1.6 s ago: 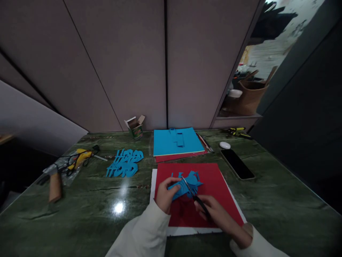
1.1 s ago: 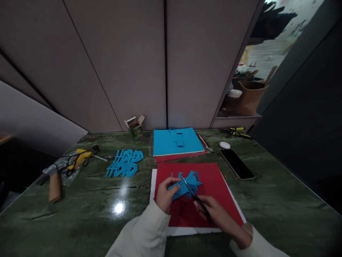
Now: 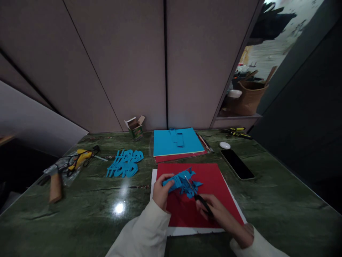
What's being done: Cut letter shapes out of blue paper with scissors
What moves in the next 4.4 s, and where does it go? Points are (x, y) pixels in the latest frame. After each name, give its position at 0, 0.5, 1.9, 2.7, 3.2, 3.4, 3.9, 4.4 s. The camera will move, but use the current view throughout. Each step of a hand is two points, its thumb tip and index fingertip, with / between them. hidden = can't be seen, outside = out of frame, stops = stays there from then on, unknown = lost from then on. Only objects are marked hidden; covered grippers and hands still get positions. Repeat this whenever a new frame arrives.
partly cut blue paper piece: (178, 181) (176, 180) (175, 184) (181, 189) (181, 189) (181, 189) (181, 189) (177, 180)
left hand: (174, 181)/(174, 176) (172, 180)/(171, 175) (173, 182)/(173, 176) (178, 190)/(180, 183) (178, 189)/(180, 183) (178, 189)/(180, 183) (179, 188)/(179, 182) (174, 180)/(172, 175)
right hand: (196, 199)/(199, 209) (197, 199)/(199, 209) (198, 203)/(200, 214) (196, 202)/(197, 216) (195, 201)/(198, 214) stops

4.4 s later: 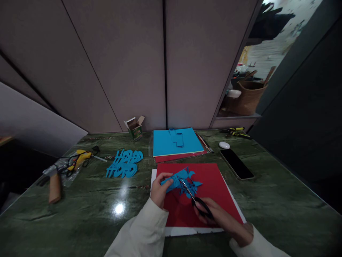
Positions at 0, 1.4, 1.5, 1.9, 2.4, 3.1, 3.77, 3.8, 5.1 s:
partly cut blue paper piece: (177, 180) (183, 188) (184, 188) (184, 185) (177, 175) (180, 178) stops
left hand: (173, 180)/(172, 175) (182, 187)/(180, 182) (182, 187)/(180, 182) (184, 186)/(181, 179) (174, 179)/(172, 172) (176, 179)/(176, 174) stops
right hand: (195, 202)/(198, 213) (194, 200)/(196, 210) (194, 200)/(197, 209) (194, 198)/(196, 206) (194, 203)/(195, 211) (194, 201)/(196, 209) (195, 198)/(197, 208) stops

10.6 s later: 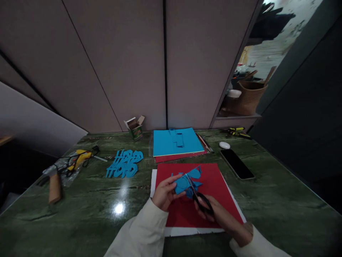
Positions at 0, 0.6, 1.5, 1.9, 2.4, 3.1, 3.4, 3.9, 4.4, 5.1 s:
partly cut blue paper piece: (186, 181) (188, 184) (179, 175) (181, 174) (184, 177) stops
left hand: (178, 183)/(181, 175) (180, 186)/(184, 178) (171, 177)/(173, 169) (174, 178)/(176, 170) (176, 179)/(178, 172) (175, 179)/(178, 172) (176, 179)/(178, 172) (179, 182)/(179, 172) (177, 181)/(177, 174) (178, 182)/(178, 175)
right hand: (197, 196)/(196, 208) (197, 196)/(197, 208) (196, 198)/(197, 209) (193, 203)/(196, 210) (192, 202)/(197, 210) (193, 202)/(196, 209) (192, 202)/(197, 209) (194, 199)/(197, 207) (195, 200)/(197, 210) (198, 198)/(197, 211)

